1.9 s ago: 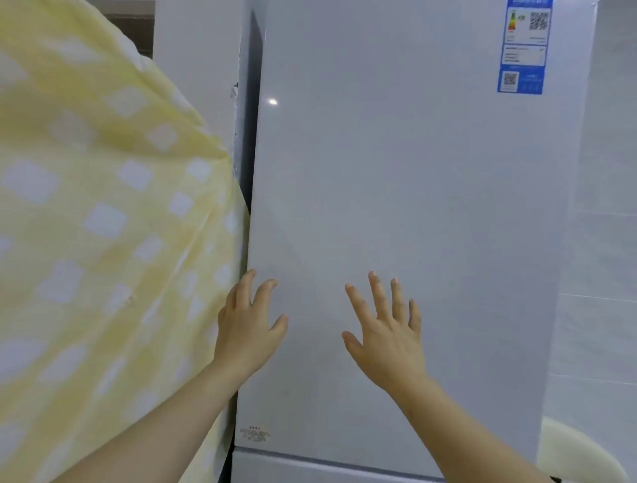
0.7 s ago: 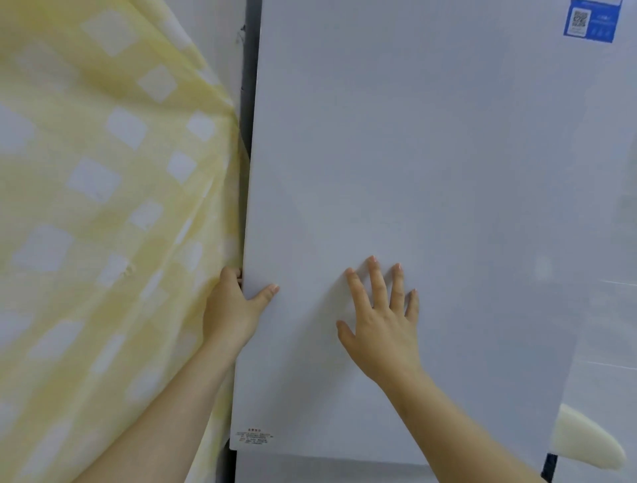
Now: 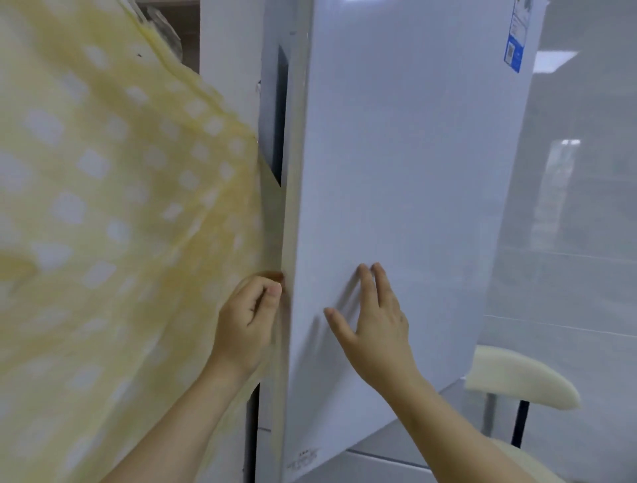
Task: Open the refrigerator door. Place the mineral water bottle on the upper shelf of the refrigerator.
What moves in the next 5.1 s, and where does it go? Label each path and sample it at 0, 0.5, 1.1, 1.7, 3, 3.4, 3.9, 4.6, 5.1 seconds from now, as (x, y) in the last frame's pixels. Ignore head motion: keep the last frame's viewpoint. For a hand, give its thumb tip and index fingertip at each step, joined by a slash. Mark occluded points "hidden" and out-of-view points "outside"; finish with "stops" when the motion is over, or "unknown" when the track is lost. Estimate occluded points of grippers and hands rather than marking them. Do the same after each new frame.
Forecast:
white refrigerator door: (403, 199) (487, 239) outside outside outside outside hidden hidden hidden
left hand: (277, 282)/(285, 295) (403, 349)/(424, 349) outside outside outside unknown
right hand: (328, 304)/(364, 258) (465, 388)/(515, 332) outside outside outside unknown

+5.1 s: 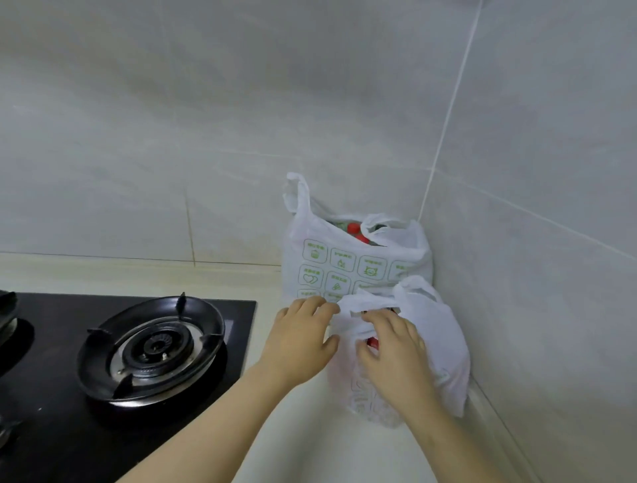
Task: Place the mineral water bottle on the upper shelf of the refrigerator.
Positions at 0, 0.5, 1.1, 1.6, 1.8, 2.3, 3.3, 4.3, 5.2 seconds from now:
white plastic bag with green print for water bottles: (353, 261) (353, 261) (369, 239) (356, 253) (354, 253) (354, 249) (363, 262) (359, 281) (363, 265)
left hand: (340, 326)/(342, 296) (359, 276)/(363, 251) (348, 233)/(333, 219) (320, 251)/(307, 234) (316, 241)/(299, 216) (317, 233)/(298, 213) (321, 259)/(304, 239) (385, 253)/(389, 227) (382, 240)/(384, 223)
right hand: (360, 344)/(361, 319) (390, 292)/(390, 269) (393, 254)/(398, 239) (387, 259)/(395, 234) (387, 260)/(398, 232) (394, 249)/(413, 232) (422, 250)/(447, 253) (432, 261)/(429, 283) (425, 249)/(426, 254)

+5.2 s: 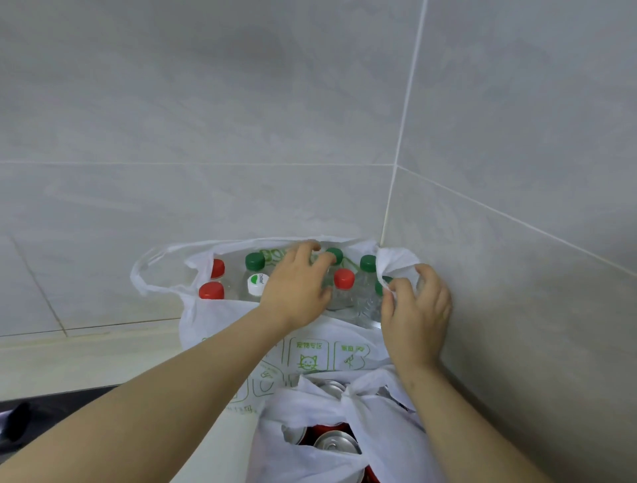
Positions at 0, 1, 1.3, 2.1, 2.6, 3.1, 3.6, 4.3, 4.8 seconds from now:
white plastic bag with green print for water bottles: (299, 339) (288, 346) (274, 340) (266, 373) (273, 340) (288, 347) (275, 352) (282, 359) (281, 374)
left hand: (330, 281)/(332, 252) (317, 253)/(311, 246) (246, 244)/(249, 242) (184, 318)/(191, 309) (187, 274)/(210, 250) (192, 309)/(200, 296) (186, 303)/(193, 284) (249, 321)/(208, 292) (245, 341)/(188, 299)
right hand: (394, 290)/(396, 294) (394, 302)/(392, 288) (335, 272)/(331, 256) (238, 330)/(232, 329) (263, 271)/(263, 261) (278, 275)/(278, 265) (304, 283)/(301, 272) (348, 310)/(384, 294) (366, 335)/(385, 330)

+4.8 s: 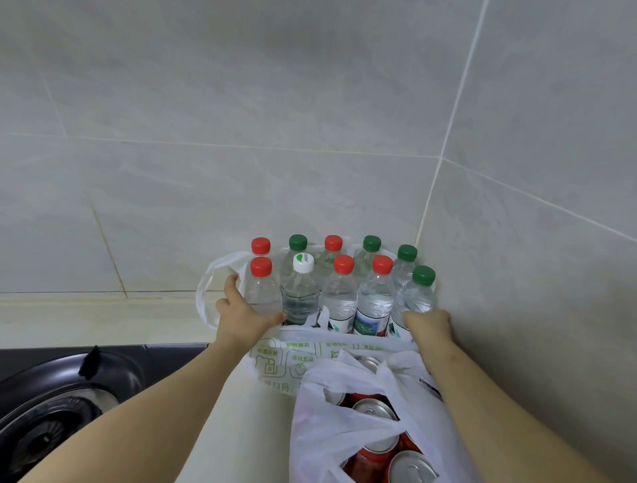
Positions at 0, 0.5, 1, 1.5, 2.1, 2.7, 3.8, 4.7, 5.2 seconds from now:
white plastic bag with green print for water bottles: (318, 347) (292, 350) (292, 350) (292, 350) (292, 350) (292, 350) hidden hidden hidden
red-capped water bottle: (263, 296) (263, 296) (261, 298) (258, 316) (255, 315) (232, 301) hidden hidden hidden
water bottle with white and green cap: (301, 297) (301, 297) (291, 300) (298, 313) (301, 315) (347, 303) hidden hidden hidden
left hand: (286, 314)/(236, 272) (281, 271)/(269, 240) (273, 280)/(270, 266) (282, 306)/(276, 295) (274, 298)/(265, 285) (264, 277)/(244, 235) unknown
right hand: (399, 321)/(417, 319) (352, 265)/(348, 250) (288, 276)/(292, 264) (281, 299)/(286, 290) (287, 292)/(296, 278) (336, 280)/(355, 264) unknown

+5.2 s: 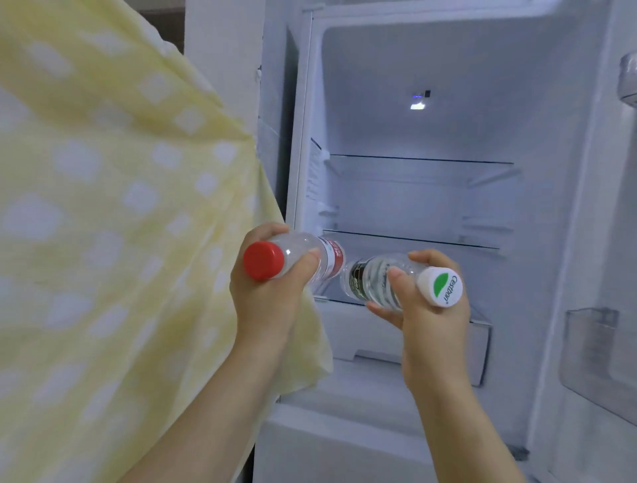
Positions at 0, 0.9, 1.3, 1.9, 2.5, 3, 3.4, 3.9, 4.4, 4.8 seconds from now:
red-capped water bottle: (302, 257) (350, 145) (348, 137) (350, 144) (354, 142) (350, 161) stops
water bottle with white and green cap: (388, 282) (399, 141) (385, 139) (374, 146) (373, 153) (369, 158) (368, 161) (369, 162) (374, 164) (374, 164)
left hand: (316, 254)/(296, 226) (364, 146)/(350, 131) (363, 133)/(353, 120) (364, 145)/(360, 127) (357, 132)/(353, 131) (347, 147)/(348, 145) (347, 147)/(347, 154) (345, 146)/(348, 152) (357, 151)/(356, 152) (371, 178)/(368, 170)
right hand: (389, 271)/(410, 257) (397, 136)/(411, 125) (383, 127)/(391, 118) (367, 142)/(373, 129) (376, 134)/(370, 137) (368, 143)/(367, 146) (365, 149)/(362, 149) (365, 145)/(365, 147) (379, 147)/(382, 140) (384, 182)/(387, 169)

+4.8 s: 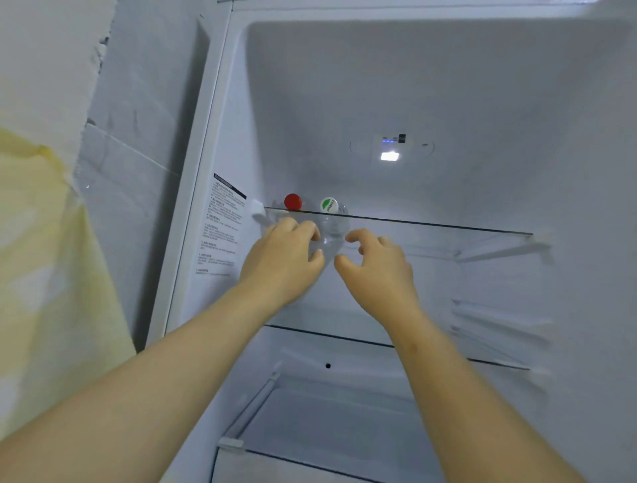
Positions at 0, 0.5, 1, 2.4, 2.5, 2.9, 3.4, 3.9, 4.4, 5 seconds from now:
left hand: (319, 243)/(316, 231) (236, 454)/(249, 414) unknown
right hand: (340, 251)/(345, 230) (296, 477)/(317, 413) unknown

